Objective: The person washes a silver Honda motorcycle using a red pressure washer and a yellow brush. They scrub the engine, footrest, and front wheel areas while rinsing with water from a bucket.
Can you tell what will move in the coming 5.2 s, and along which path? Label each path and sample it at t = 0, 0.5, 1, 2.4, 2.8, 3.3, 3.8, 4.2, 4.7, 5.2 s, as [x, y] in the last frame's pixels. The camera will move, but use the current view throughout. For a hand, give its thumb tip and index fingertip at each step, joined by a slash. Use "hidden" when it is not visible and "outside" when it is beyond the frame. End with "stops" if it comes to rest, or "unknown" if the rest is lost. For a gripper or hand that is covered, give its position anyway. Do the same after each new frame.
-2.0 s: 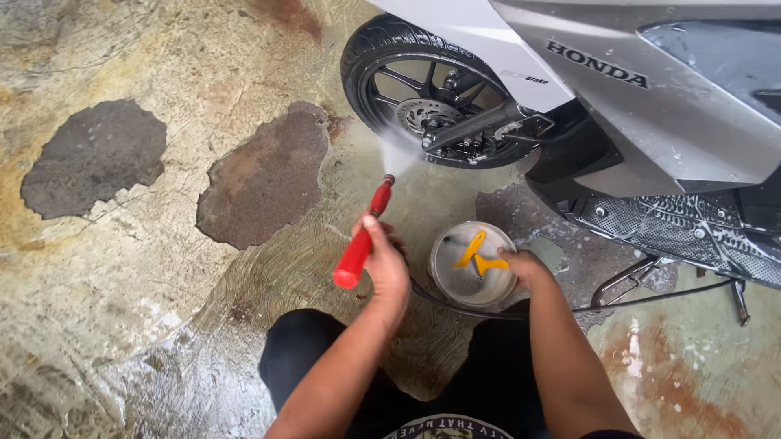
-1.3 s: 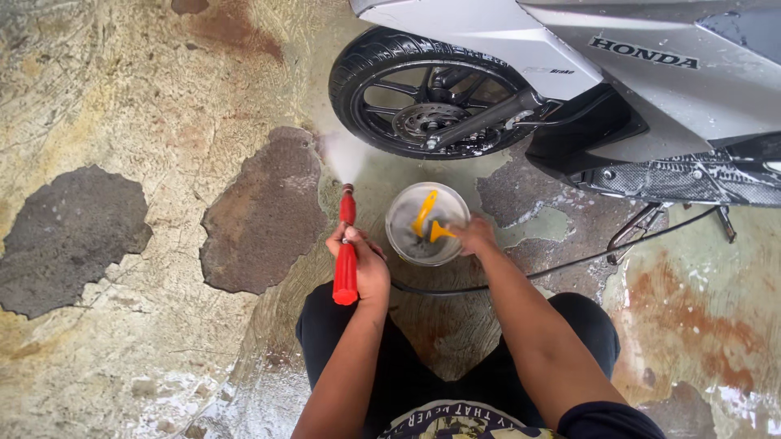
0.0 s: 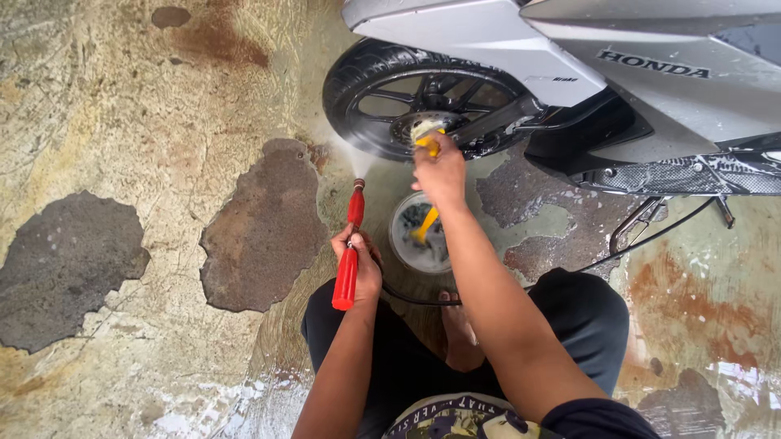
red pressure washer spray gun: [351, 244] [348, 245] [353, 249] [368, 245] [375, 241] [369, 237] [372, 234] stops
wide yellow-handled brush: [428, 141] [414, 148] [423, 154] [458, 189] [462, 183] [450, 185] [475, 213] [473, 240] [479, 186] [476, 182]
left hand: [357, 237]/[353, 229] [356, 241]/[353, 233] [358, 239]/[355, 230] [376, 238]/[373, 229] [381, 235]/[378, 226] [376, 234]/[373, 224] [377, 230]/[374, 222] stops
right hand: [419, 151]/[427, 137] [413, 156]/[418, 144] [403, 164]/[406, 154] [461, 196]/[462, 191] [453, 194]/[455, 188] [441, 197]/[441, 191] [465, 207]/[467, 200] [466, 236]/[473, 236] [482, 197]/[481, 189] [478, 181]/[476, 178]

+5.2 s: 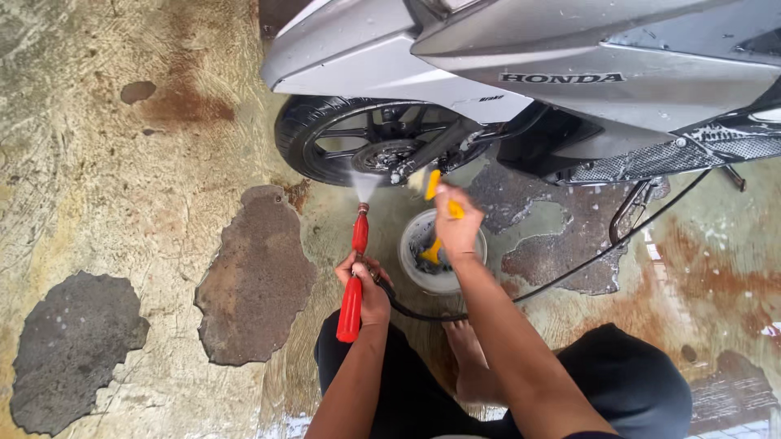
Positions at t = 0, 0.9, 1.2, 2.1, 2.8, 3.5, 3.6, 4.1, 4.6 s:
red pressure washer spray gun: [356, 271] [352, 268] [351, 261] [351, 267] [353, 265] [373, 298] [371, 299] [359, 304] [329, 298]
wide yellow-handled brush: [437, 189] [473, 161] [456, 153] [426, 183] [408, 170] [405, 196] [405, 197] [407, 133] [368, 127]
left hand: [357, 259]/[355, 250] [354, 260]/[351, 250] [354, 259]/[351, 250] [353, 262]/[351, 252] [357, 256]/[353, 247] [381, 294]/[370, 278] [375, 293]/[365, 279] [369, 304]/[354, 285] [330, 290]/[324, 280]
right hand: [438, 188]/[437, 185] [481, 157]/[474, 161] [460, 148]/[457, 155] [430, 195]/[429, 191] [403, 180]/[406, 175] [377, 239]/[353, 214] [374, 237]/[360, 211] [420, 159]/[419, 141] [361, 157]/[356, 147]

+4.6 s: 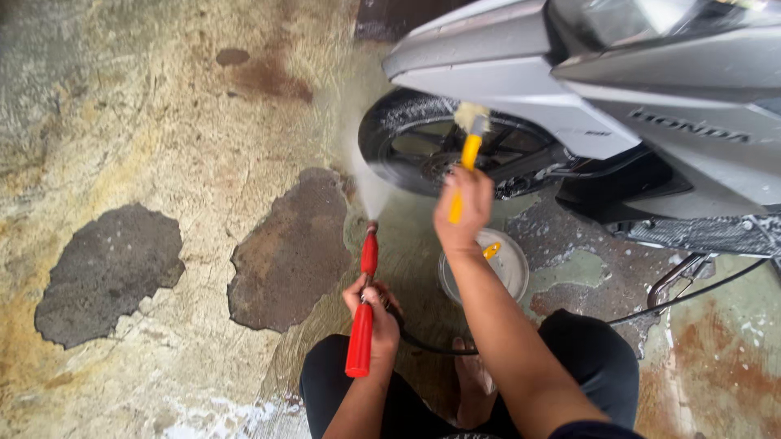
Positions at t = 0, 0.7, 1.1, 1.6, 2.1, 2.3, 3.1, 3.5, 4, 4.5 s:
red pressure washer spray gun: [365, 298] [351, 297] [373, 287] [400, 291] [404, 286] [404, 288] [396, 290] [393, 289] [380, 299] [431, 316]
wide yellow-handled brush: [469, 156] [379, 181] [495, 210] [575, 213] [548, 220] [542, 220] [466, 162] [470, 166] [416, 197] [495, 243]
left hand: [369, 290]/[365, 279] [355, 287]/[352, 277] [379, 279]/[376, 271] [407, 282]/[403, 272] [410, 281]/[406, 269] [410, 282]/[405, 271] [402, 283]/[398, 272] [398, 285]/[394, 274] [385, 288]/[383, 279] [440, 323]/[429, 295]
right hand: [450, 180]/[451, 170] [387, 209]/[383, 201] [483, 218]/[484, 213] [583, 220]/[580, 212] [551, 230]/[551, 224] [528, 234]/[529, 231] [455, 189]/[464, 184] [452, 190]/[462, 185] [414, 228]/[405, 217] [484, 254]/[488, 248]

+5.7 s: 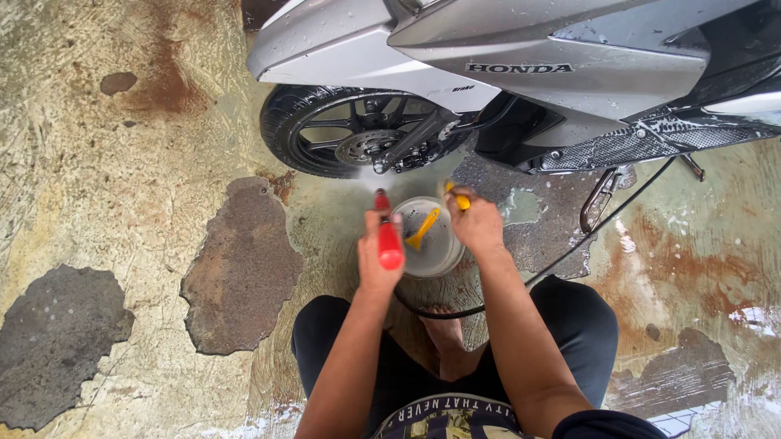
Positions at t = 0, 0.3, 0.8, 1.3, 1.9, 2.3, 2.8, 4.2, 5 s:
red pressure washer spray gun: [386, 232] [379, 237] [379, 238] [364, 248] [320, 255] [318, 255] [317, 257] [315, 257] [340, 261]
wide yellow-handled brush: [456, 195] [466, 155] [463, 153] [460, 154] [343, 167] [343, 171] [372, 170] [266, 147] [366, 97]
left hand: [395, 215]/[386, 212] [388, 224]/[377, 221] [388, 225]/[378, 221] [372, 233]/[364, 229] [321, 237]/[322, 239] [320, 237]/[317, 237] [318, 240]/[316, 239] [316, 241]/[316, 242] [352, 244]/[331, 233]
right hand: [448, 200]/[450, 191] [445, 186]/[452, 176] [445, 172]/[449, 164] [455, 170]/[455, 166] [354, 192]/[352, 179] [369, 190]/[369, 187] [352, 190]/[353, 188] [296, 164]/[298, 162] [405, 142]/[405, 133]

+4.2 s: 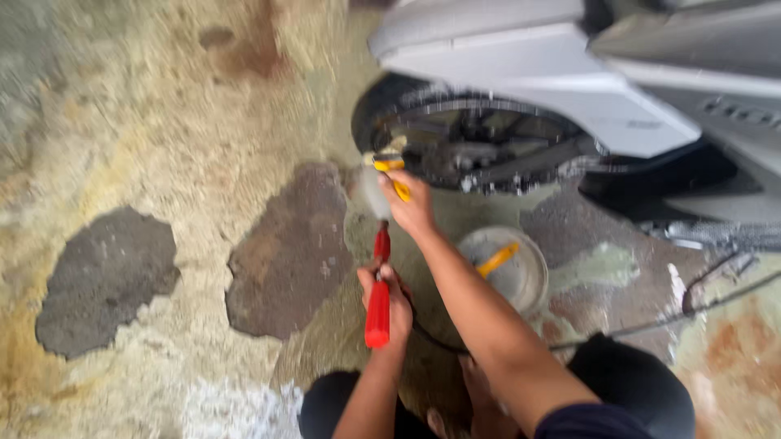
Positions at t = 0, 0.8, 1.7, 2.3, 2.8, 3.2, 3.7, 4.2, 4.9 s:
red pressure washer spray gun: [379, 283] [431, 315] [448, 273] [539, 297] [570, 347] [495, 309] [500, 334] [536, 356] [540, 367]
wide yellow-handled brush: [390, 168] [762, 187] [753, 326] [637, 311] [585, 304] [570, 297] [578, 296] stops
left hand: [386, 266]/[383, 265] [450, 299]/[426, 278] [471, 259]/[460, 245] [562, 304]/[559, 284] [584, 354]/[597, 327] [516, 314]/[504, 287] [521, 333]/[511, 308] [560, 359]/[547, 329] [555, 383]/[557, 341]
right hand: [385, 177]/[387, 174] [534, 193]/[537, 183] [538, 266]/[546, 259] [492, 286]/[501, 278] [490, 282]/[500, 273] [487, 277]/[501, 266] [504, 269]/[516, 244] [504, 274]/[520, 239] [553, 209]/[543, 205]

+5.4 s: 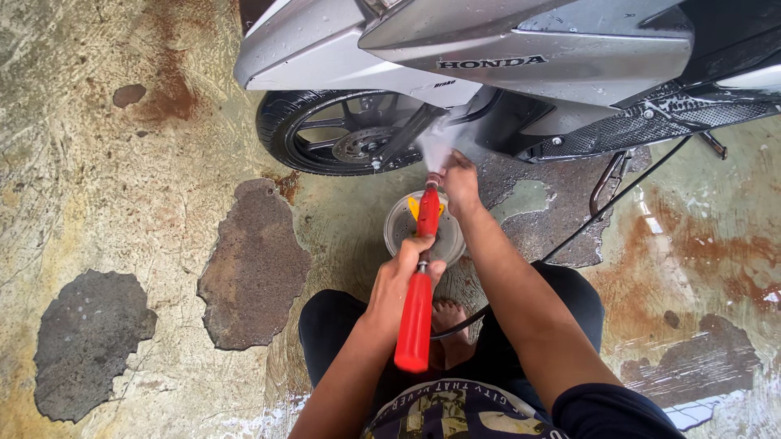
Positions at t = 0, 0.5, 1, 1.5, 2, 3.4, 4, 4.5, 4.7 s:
red pressure washer spray gun: [422, 268] [378, 261] [364, 263] [402, 274] [393, 279] [365, 266] [376, 261] [363, 237] [358, 222]
wide yellow-handled brush: [439, 211] [439, 211] [439, 211] [439, 211] [439, 211] [439, 211] [439, 211] [389, 181] [371, 170]
white plastic bucket: [425, 230] [425, 230] [425, 230] [425, 230] [425, 230] [425, 230] [422, 239] [386, 213] [354, 193]
left hand: [439, 268]/[427, 244] [390, 245]/[376, 237] [374, 247]/[366, 241] [417, 271]/[406, 255] [406, 275]/[398, 258] [376, 253]/[368, 244] [389, 248]/[373, 233] [376, 224]/[359, 204] [370, 211]/[352, 195]
right hand: [446, 160]/[437, 153] [435, 187]/[438, 184] [430, 206]/[446, 175] [448, 149]/[444, 148] [448, 149]/[437, 151] [449, 204]/[451, 198] [404, 234]/[405, 239] [388, 190]/[381, 196] [366, 196]/[366, 204]

